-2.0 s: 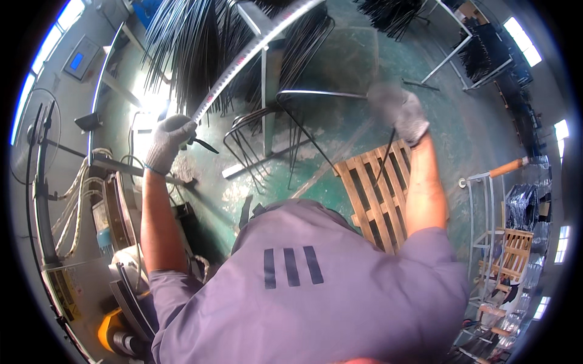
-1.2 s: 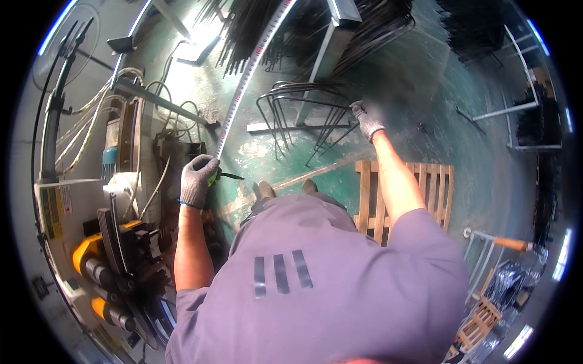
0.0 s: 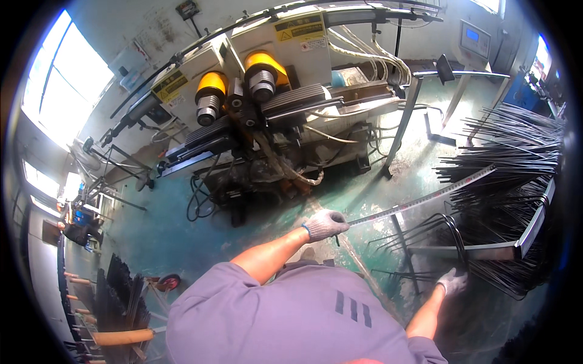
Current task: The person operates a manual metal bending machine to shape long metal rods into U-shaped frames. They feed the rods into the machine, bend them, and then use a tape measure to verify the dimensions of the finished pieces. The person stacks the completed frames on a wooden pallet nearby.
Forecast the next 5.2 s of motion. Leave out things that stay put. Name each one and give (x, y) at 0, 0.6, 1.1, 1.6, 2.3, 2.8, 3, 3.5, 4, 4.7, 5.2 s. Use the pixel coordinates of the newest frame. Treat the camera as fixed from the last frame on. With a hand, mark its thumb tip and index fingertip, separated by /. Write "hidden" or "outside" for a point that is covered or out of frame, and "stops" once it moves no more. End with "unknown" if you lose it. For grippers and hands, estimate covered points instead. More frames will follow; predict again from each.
green tape measure with extended blade: (405, 206) (306, 183) (309, 186) (323, 174) (325, 172) (318, 168) (322, 169) (328, 172) (279, 163) (230, 142) (231, 125)
bunch of black U-shaped metal frames: (454, 232) (339, 167) stops
left hand: (348, 227)/(344, 229) (274, 208)/(275, 211) (266, 214)/(266, 217) (279, 214)/(277, 215) (270, 213)/(270, 212) (272, 208)/(271, 209) (274, 208)/(271, 208) (270, 210)/(271, 208) (234, 183)/(232, 182) (190, 158)/(190, 156) (193, 143)/(192, 142)
right hand: (455, 271)/(467, 272) (385, 181)/(393, 174) (327, 44)/(329, 35) (288, 3)/outside outside (257, 0)/(266, 3) (264, 13)/(273, 10) (281, 17)/(281, 13) (323, 38)/(320, 32) (290, 111)/(294, 105) (281, 106)/(286, 103)

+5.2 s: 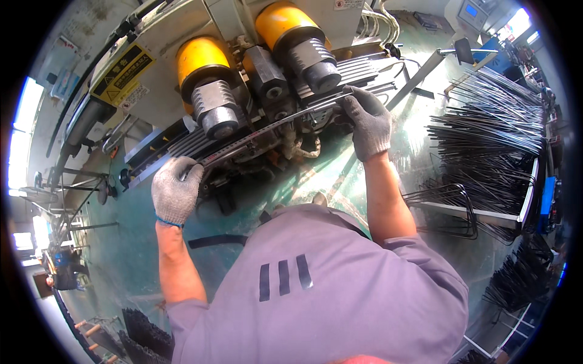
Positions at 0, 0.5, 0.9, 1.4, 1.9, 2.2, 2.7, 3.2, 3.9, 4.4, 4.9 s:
green tape measure with extended blade: (264, 130) (261, 123) (251, 126) (248, 126) (247, 126) (247, 126) (252, 124) (256, 120) (256, 119) (255, 122) (279, 129)
left hand: (197, 169)/(192, 166) (194, 164)/(190, 162) (192, 160)/(187, 159) (190, 158)/(185, 157) (192, 157)/(186, 155) (192, 158)/(186, 155) (189, 158)/(184, 158) (183, 159)/(179, 159) (184, 160)/(179, 160) (185, 162)/(180, 162) (210, 172)/(208, 174)
right hand: (347, 98)/(345, 90) (338, 90)/(338, 85) (340, 88)/(342, 83) (344, 85)/(346, 81) (345, 85)/(347, 81) (345, 85)/(347, 81) (341, 87)/(342, 83) (333, 89)/(334, 86) (333, 88)/(333, 85) (333, 88)/(333, 86) (344, 105)/(346, 101)

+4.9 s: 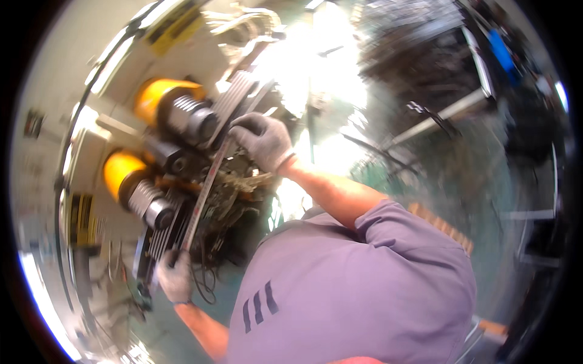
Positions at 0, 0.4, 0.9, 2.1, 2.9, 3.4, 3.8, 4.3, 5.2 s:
green tape measure with extended blade: (206, 189) (316, 206) (386, 182) (380, 148) (388, 151) (389, 151) (389, 150) stops
left hand: (186, 253)/(186, 255) (271, 233)/(268, 235) (353, 203)/(347, 205) (357, 163)/(352, 167) (365, 162)/(359, 165) stops
right hand: (236, 134)/(238, 127) (390, 161)/(391, 163) (432, 119)/(424, 124) (428, 117)/(427, 121) (430, 120)/(429, 125) (431, 118)/(428, 120) (429, 116)/(425, 116) (429, 115)/(425, 114) (432, 118)/(427, 119)

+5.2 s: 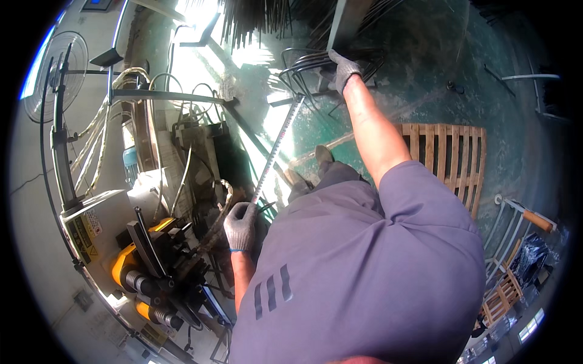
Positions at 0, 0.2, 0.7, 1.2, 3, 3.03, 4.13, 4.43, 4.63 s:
green tape measure with extended blade: (273, 157) (275, 156) (277, 158) (282, 155) (279, 160) (278, 160) (344, 169) (332, 151) (299, 137)
bunch of black U-shaped metal frames: (326, 57) (326, 60) (328, 59) (329, 59) (351, 200) (350, 201) (351, 184) (365, 178) (374, 162)
black U-shaped metal frame: hidden hidden hidden hidden hidden hidden hidden (318, 171) (307, 158)
left hand: (253, 206)/(254, 207) (254, 205)/(255, 207) (257, 206)/(257, 208) (262, 201)/(261, 205) (254, 203)/(255, 205) (254, 203)/(254, 206) (308, 189)/(305, 190) (295, 183)/(293, 187) (273, 184)/(272, 189)
right hand: (330, 49)/(327, 52) (331, 51)/(329, 54) (335, 55)/(334, 55) (331, 51)/(328, 49) (343, 188)/(342, 186) (344, 188)/(344, 186) (341, 173)/(343, 173) (356, 152)/(356, 159) (375, 132)/(372, 139)

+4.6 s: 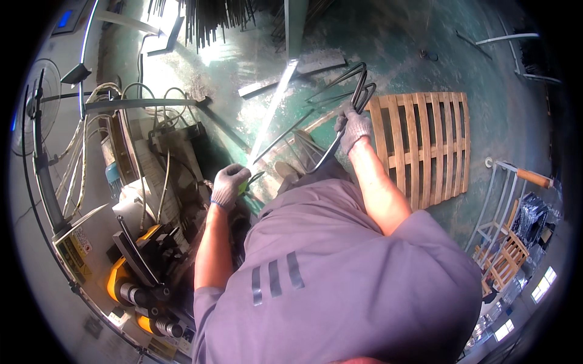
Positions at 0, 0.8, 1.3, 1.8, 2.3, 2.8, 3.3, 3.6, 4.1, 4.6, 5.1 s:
green tape measure with extended blade: (269, 118) (199, 161) (203, 165) (209, 168) (212, 163) (154, 163) (134, 132) (189, 105) (147, 90) (139, 84) (198, 14)
bunch of black U-shaped metal frames: (346, 123) (289, 51) (259, 39) (260, 35) (259, 36) (199, 94) stops
black U-shaped metal frame: (281, 138) (217, 153) (227, 165) (239, 165) (239, 164) (211, 167) (144, 101) (130, 68) (115, 31) outside hidden
left hand: (249, 170)/(250, 176) (221, 209)/(227, 211) (223, 212)/(227, 213) (232, 215)/(237, 217) (228, 212)/(234, 215) (183, 227)/(190, 226) (140, 212)/(141, 210) (155, 189)/(154, 188) (129, 164)/(129, 161) (121, 150)/(119, 145) (121, 112)/(120, 116)
right hand: (347, 101)/(345, 109) (302, 30)/(299, 32) (272, 32)/(273, 33) (275, 32)/(274, 32) (276, 31)/(276, 32) (250, 116)/(237, 115) (219, 70)/(204, 58) (235, 32)/(214, 21) outside unknown

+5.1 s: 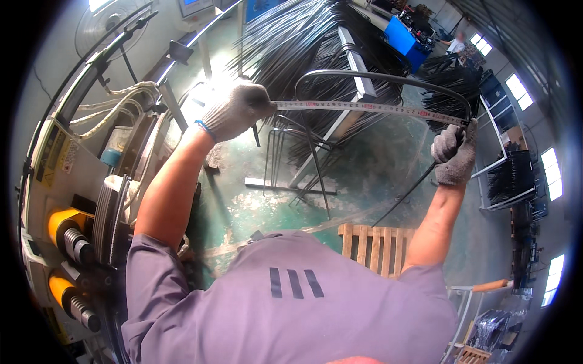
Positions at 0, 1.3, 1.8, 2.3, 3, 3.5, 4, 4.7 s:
green tape measure with extended blade: (360, 106) (286, 135) (226, 143) (222, 162) (279, 177) (341, 232) (398, 307) outside
bunch of black U-shaped metal frames: (299, 136) (299, 136) (314, 131) (301, 149) (364, 236) (371, 331) outside outside
black U-shaped metal frame: (387, 77) (315, 155) (305, 145) hidden hidden hidden hidden hidden
left hand: (273, 106)/(261, 108) (246, 181)/(244, 185) (222, 205)/(224, 210) (228, 221)/(231, 226) (256, 220)/(256, 225) (306, 260)/(302, 265) (358, 323)/(352, 324) outside
right hand: (476, 119)/(458, 147) (346, 171)/(346, 164) (326, 159)/(328, 150) (306, 166)/(305, 163) (334, 252)/(339, 252) (330, 320)/(331, 322) outside outside

